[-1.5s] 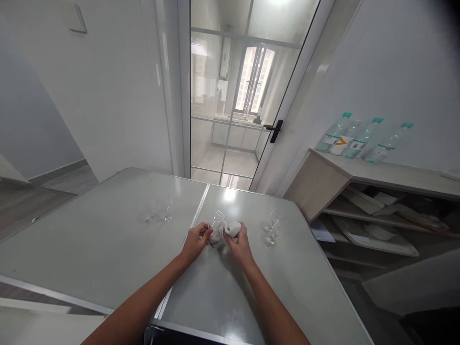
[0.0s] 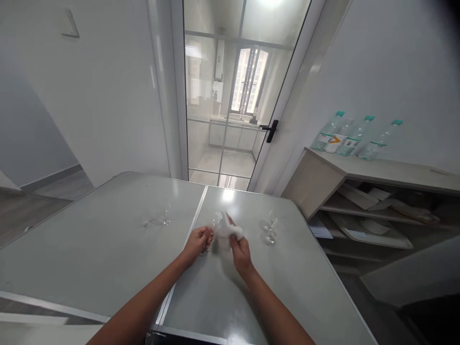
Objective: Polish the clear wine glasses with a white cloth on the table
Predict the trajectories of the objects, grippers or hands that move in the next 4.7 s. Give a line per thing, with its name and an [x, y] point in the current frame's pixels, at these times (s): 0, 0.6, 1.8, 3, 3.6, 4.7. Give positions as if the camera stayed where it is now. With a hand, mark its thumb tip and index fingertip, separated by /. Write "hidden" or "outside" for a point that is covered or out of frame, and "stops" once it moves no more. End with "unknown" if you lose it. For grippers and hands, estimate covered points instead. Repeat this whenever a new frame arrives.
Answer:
white cloth: [229, 232] [233, 234] [247, 260] [265, 254] [230, 236] [217, 249]
clear wine glass: [216, 225] [227, 239] [224, 224] [258, 219] stops
left hand: [212, 227]/[213, 239] [221, 243]/[219, 248] [215, 230]/[211, 223] [213, 227]/[211, 227] [224, 247]/[226, 235] [205, 224]/[203, 227]
right hand: [229, 231]/[222, 228] [239, 219]/[235, 226] [225, 250]/[222, 232] [246, 233]/[244, 230] [227, 236]/[225, 236] [220, 247]/[215, 237]

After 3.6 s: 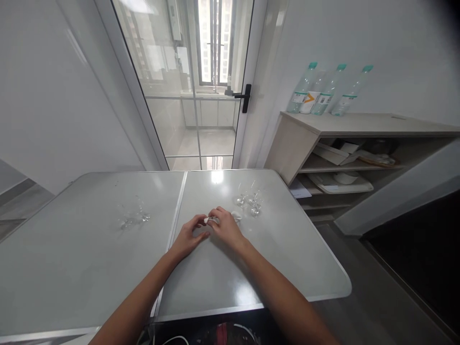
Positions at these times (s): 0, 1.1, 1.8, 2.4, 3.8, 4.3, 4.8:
white cloth: [214, 220] [201, 236] [206, 231] [216, 209] [212, 226] [212, 221] [213, 226]
clear wine glass: [143, 210] [143, 210] [142, 213] [192, 211] [207, 222] [207, 221] [210, 225]
left hand: [209, 232]/[210, 220] [185, 215]/[184, 218] [157, 215]/[141, 217] [189, 218]/[183, 210] [203, 233]/[201, 221] [205, 231]/[203, 222] [207, 232]/[206, 227]
right hand: [211, 220]/[209, 221] [202, 235]/[198, 225] [213, 215]/[212, 214] [221, 208]/[216, 202] [214, 214]/[209, 208] [212, 216]/[209, 204] [214, 218]/[213, 202]

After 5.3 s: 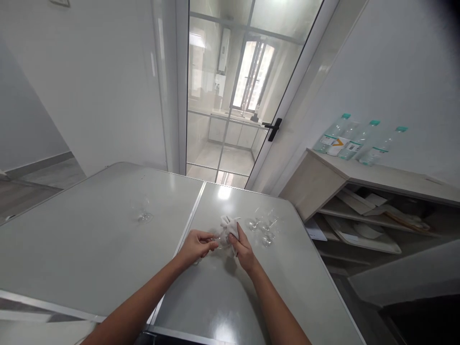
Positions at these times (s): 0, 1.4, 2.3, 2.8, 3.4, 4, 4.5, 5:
white cloth: [229, 229] [226, 244] [224, 239] [225, 239] [221, 244] [224, 245] [224, 237] [227, 248]
left hand: [219, 243]/[218, 241] [218, 246]/[217, 237] [214, 242]/[214, 229] [215, 241]/[215, 231] [211, 241]/[211, 229] [216, 244]/[215, 236] [213, 239]/[212, 228] [217, 240]/[214, 251]
right hand: [230, 234]/[228, 222] [230, 227]/[229, 221] [231, 227]/[229, 218] [228, 233]/[221, 227] [225, 231]/[221, 221] [225, 234]/[219, 233] [236, 225]/[231, 218] [227, 234]/[222, 235]

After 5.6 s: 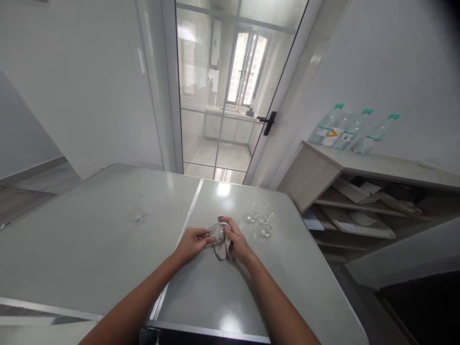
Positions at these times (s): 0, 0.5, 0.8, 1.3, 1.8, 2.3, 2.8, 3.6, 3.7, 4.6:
white cloth: [223, 242] [221, 244] [219, 239] [224, 236] [223, 239] [239, 219] [226, 235] [221, 238] [222, 238] [216, 238]
clear wine glass: [218, 233] [217, 235] [213, 236] [221, 230] [219, 231] [223, 229] [221, 230] [218, 232] [219, 231] [215, 223]
left hand: [214, 238]/[213, 236] [215, 237]/[214, 240] [209, 232]/[207, 244] [214, 235]/[214, 233] [215, 239]/[214, 228] [214, 232]/[215, 232] [213, 239]/[212, 229] [213, 247]/[217, 242] [213, 246]/[218, 237] [211, 231]/[205, 241]
right hand: [226, 224]/[222, 220] [224, 226]/[219, 220] [222, 234]/[214, 228] [231, 219]/[227, 219] [228, 221]/[220, 219] [245, 217]/[247, 206] [236, 218]/[226, 217] [220, 231]/[216, 231] [221, 227]/[218, 230] [215, 231]/[214, 222]

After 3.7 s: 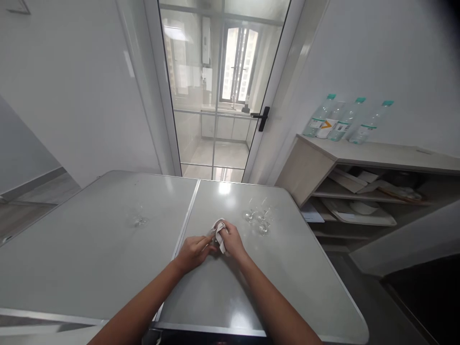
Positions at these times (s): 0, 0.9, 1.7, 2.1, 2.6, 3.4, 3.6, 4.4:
white cloth: [220, 237] [213, 238] [209, 241] [201, 254] [208, 240] [219, 240] [230, 229] [230, 240]
clear wine glass: [217, 230] [212, 223] [204, 226] [203, 225] [201, 222] [205, 222] [208, 224] [213, 233]
left hand: [212, 246]/[216, 236] [208, 231]/[203, 241] [208, 231]/[204, 216] [202, 225]/[205, 216] [207, 227]/[203, 214] [213, 230]/[208, 212] [214, 234]/[205, 214] [217, 243]/[210, 222]
right hand: [218, 227]/[216, 230] [212, 230]/[211, 221] [207, 238]/[207, 237] [204, 238]/[204, 243] [210, 237]/[210, 236] [216, 239]/[217, 238] [231, 224]/[227, 220] [226, 230]/[226, 228]

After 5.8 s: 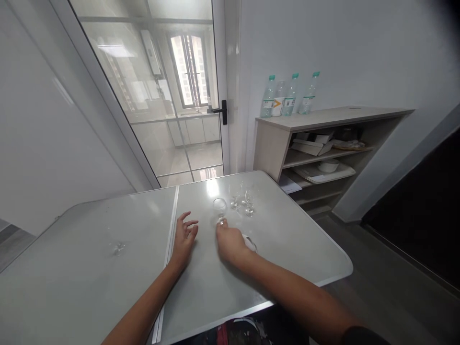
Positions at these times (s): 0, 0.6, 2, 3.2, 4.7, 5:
white cloth: [249, 243] [257, 237] [213, 237] [205, 239] [204, 236] [206, 232]
clear wine glass: [220, 212] [239, 204] [236, 207] stops
clear wine glass: [116, 242] [116, 242] [90, 250] [146, 219] [199, 237] [201, 236]
left hand: [197, 224]/[191, 213] [195, 224]/[195, 220] [111, 243]/[75, 244] [151, 218]/[147, 210] [201, 245]/[203, 227] [204, 239]/[202, 220]
right hand: [224, 244]/[219, 224] [235, 233]/[236, 214] [214, 222]/[217, 234] [216, 213]/[215, 223] [210, 244]/[193, 228] [208, 234]/[201, 221]

